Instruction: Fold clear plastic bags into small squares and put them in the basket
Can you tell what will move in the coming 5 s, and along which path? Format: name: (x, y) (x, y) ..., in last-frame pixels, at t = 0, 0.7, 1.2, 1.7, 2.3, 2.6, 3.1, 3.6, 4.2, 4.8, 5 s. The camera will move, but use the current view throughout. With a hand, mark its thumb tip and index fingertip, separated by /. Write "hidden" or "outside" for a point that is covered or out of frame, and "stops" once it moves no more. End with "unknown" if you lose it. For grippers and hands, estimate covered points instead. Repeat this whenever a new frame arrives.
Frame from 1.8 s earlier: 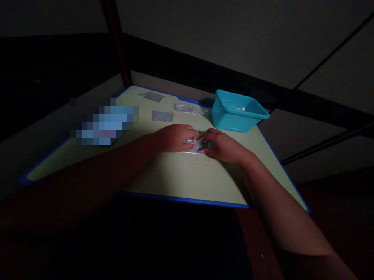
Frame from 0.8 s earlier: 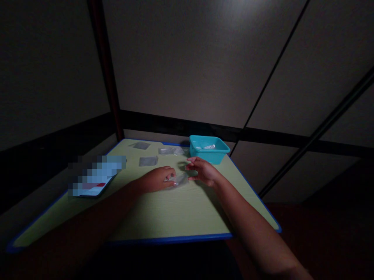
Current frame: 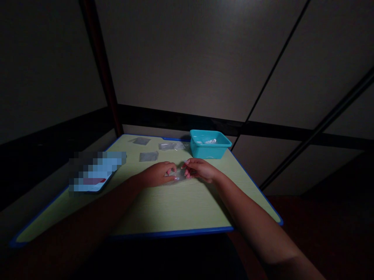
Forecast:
left hand: (175, 178)/(175, 174) (176, 181)/(176, 172) (176, 181)/(177, 173) (171, 157)/(173, 161) (163, 144)/(156, 157) (166, 145)/(157, 160) (170, 149)/(161, 163) (172, 152)/(169, 164) (171, 164)/(173, 157) (170, 177)/(173, 175) (170, 177)/(173, 174)
right hand: (184, 163)/(184, 167) (188, 157)/(187, 163) (186, 164)/(187, 173) (183, 174)/(187, 175) (185, 175)/(185, 173) (186, 176)/(185, 173) (186, 179)/(183, 174) (181, 184)/(179, 176) (183, 180)/(180, 172) (184, 182)/(180, 178) (184, 182)/(181, 177)

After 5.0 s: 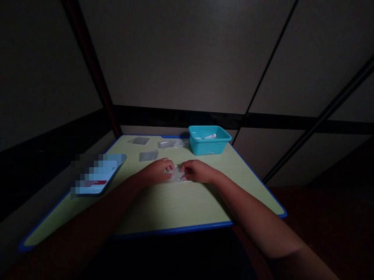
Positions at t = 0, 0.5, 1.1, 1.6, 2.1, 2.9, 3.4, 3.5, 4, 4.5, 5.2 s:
left hand: (169, 175)/(173, 172) (170, 177)/(173, 171) (174, 171)/(174, 171) (177, 172)/(177, 171) (178, 170)/(178, 172) (180, 169)/(174, 179) (160, 142)/(172, 153) (159, 141)/(174, 153) (153, 141)/(169, 150) (151, 141)/(170, 151) (153, 142)/(173, 153)
right hand: (185, 179)/(181, 175) (183, 180)/(180, 173) (184, 171)/(182, 172) (181, 172)/(180, 173) (182, 172)/(181, 174) (183, 172)/(185, 173) (187, 161)/(187, 164) (187, 162)/(185, 162) (183, 178)/(179, 159) (194, 152)/(193, 153) (189, 154)/(185, 158)

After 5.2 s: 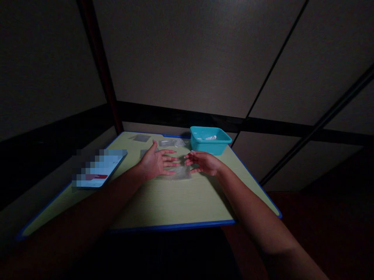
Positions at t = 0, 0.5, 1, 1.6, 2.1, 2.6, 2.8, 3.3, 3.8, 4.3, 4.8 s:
clear plastic bag: (175, 173) (176, 172) (177, 170) (186, 170) (187, 171) stops
left hand: (156, 139)/(175, 152) (157, 141)/(176, 153) (179, 161)/(175, 166) (182, 177)/(183, 176) (182, 179)/(184, 176) (182, 182)/(187, 177) (183, 184)/(188, 178) stops
right hand: (191, 153)/(187, 157) (184, 159)/(182, 163) (186, 159)/(185, 163) (191, 153)/(193, 159) (191, 163)/(194, 158) (194, 171)/(190, 166) (196, 172)/(191, 166) (194, 171)/(192, 167) (194, 171)/(193, 164) (190, 166)/(188, 159) (186, 164)/(186, 157)

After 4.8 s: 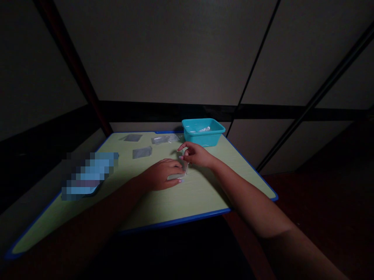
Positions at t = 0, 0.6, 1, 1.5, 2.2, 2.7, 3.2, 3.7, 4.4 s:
clear plastic bag: (183, 168) (184, 167) (185, 167) (185, 167) (185, 168) (182, 173) (180, 175) (175, 172) (171, 169)
left hand: (180, 181)/(185, 175) (181, 184)/(187, 175) (181, 185)/(188, 173) (181, 186)/(188, 174) (181, 186)/(188, 174) (181, 186)/(189, 174) (182, 185)/(189, 175) (168, 149)/(167, 160) (168, 148)/(167, 160)
right hand: (180, 158)/(179, 152) (186, 158)/(184, 152) (190, 161)/(186, 155) (192, 160)/(184, 155) (182, 155)/(188, 164) (183, 163)/(180, 157) (180, 165)/(175, 156) (179, 170)/(172, 158) (178, 176)/(169, 164)

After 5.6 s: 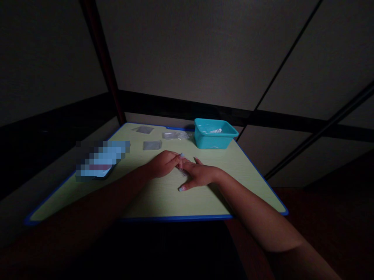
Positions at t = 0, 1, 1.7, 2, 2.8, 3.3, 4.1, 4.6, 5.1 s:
clear plastic bag: (183, 173) (187, 168) (188, 168) (189, 169) (189, 169) (190, 168) (189, 170) hidden hidden
left hand: (185, 157)/(181, 170) (188, 165)/(187, 172) (187, 167)/(188, 177) (187, 166)/(187, 177) (187, 171)/(187, 177) (188, 174)/(185, 180) (186, 167)/(183, 177) (179, 143)/(177, 155) (187, 161)/(193, 155)
right hand: (181, 192)/(174, 160) (184, 164)/(186, 167) (189, 154)/(186, 157) (191, 152)/(187, 152) (190, 146)/(185, 150) (191, 142)/(189, 145) (194, 143)/(185, 150) (170, 171)/(168, 154) (171, 174)/(168, 162)

